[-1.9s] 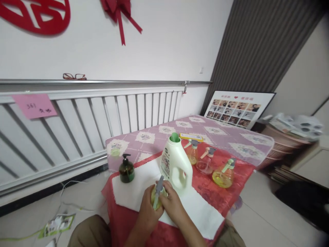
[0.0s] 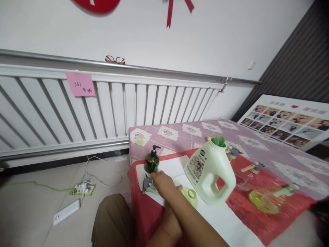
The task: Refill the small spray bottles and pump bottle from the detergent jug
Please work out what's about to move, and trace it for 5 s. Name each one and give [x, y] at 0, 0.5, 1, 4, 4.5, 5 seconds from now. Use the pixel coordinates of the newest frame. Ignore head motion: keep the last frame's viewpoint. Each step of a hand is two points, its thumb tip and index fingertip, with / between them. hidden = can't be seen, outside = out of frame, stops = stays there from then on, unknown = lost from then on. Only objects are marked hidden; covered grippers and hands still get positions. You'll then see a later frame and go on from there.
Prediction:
pale green detergent jug: [210, 173] [210, 173] [210, 173] outside stops
right hand: [149, 180]/[151, 178] [181, 189]/[177, 176] unknown

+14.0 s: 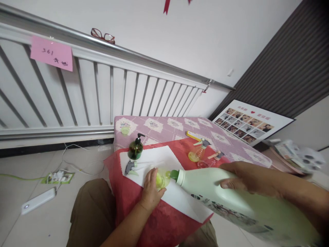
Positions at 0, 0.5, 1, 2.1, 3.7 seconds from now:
right hand: [219, 183]/[220, 183] [218, 183]/[221, 183] [219, 183]/[221, 184] [219, 182]/[220, 183] [225, 188]/[217, 186]

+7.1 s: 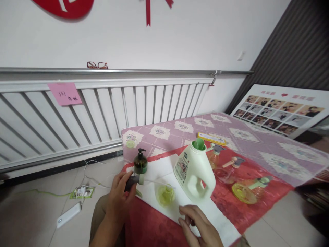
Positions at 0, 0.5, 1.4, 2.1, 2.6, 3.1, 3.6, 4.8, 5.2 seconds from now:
gray and green trigger spray head: [133, 182] [171, 210] [184, 175] [171, 186] stops
left hand: [132, 183]/[131, 171] [163, 217]/[169, 205] [164, 208]/[158, 187] stops
right hand: [183, 220]/[178, 211] [171, 224]/[165, 203] [178, 177]/[179, 166] [168, 189]/[167, 181] [169, 191]/[167, 180] [168, 192]/[165, 181] [168, 191]/[165, 183] [166, 191]/[168, 184] [169, 193]/[168, 184]

